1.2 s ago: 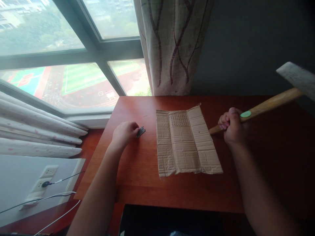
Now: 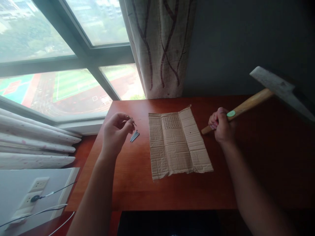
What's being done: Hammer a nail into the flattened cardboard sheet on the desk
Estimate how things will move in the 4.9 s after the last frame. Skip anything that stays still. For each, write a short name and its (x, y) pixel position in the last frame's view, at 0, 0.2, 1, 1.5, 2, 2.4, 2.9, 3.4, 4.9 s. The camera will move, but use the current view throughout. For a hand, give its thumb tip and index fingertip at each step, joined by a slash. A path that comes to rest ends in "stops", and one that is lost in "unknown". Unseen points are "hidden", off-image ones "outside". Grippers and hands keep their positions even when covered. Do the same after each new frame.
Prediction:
wooden-handled hammer: (250, 103) (243, 100) (247, 99) (248, 99) (247, 99) (247, 99) (242, 99) (212, 106) (207, 117)
single metal nail: (134, 124) (163, 125) (181, 124) stops
left hand: (134, 122)/(130, 121) (163, 122)/(160, 119) (178, 124)/(180, 124) (178, 124)/(181, 124) stops
right hand: (219, 108)/(218, 122) (217, 108)/(214, 118) (222, 106)/(219, 117) (224, 106)/(219, 117) (221, 106)/(218, 117) (221, 105)/(219, 117) (218, 107)/(216, 116) (219, 118)/(221, 127) (221, 130)/(238, 139)

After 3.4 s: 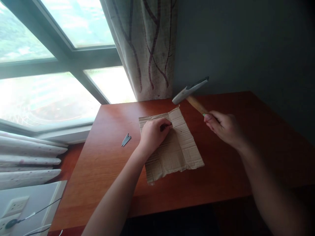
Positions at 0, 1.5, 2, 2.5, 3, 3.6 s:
wooden-handled hammer: (198, 106) (195, 116) (192, 120) stops
left hand: (169, 127)/(171, 127) (169, 127)/(172, 127) (169, 127)/(171, 127) (169, 127)/(172, 127) (168, 139)/(171, 135) (168, 142)/(171, 135)
right hand: (205, 116)/(208, 125) (207, 127)/(223, 134) (205, 128)/(219, 135) (206, 130)/(221, 136) (207, 130)/(222, 137) (205, 131)/(219, 139)

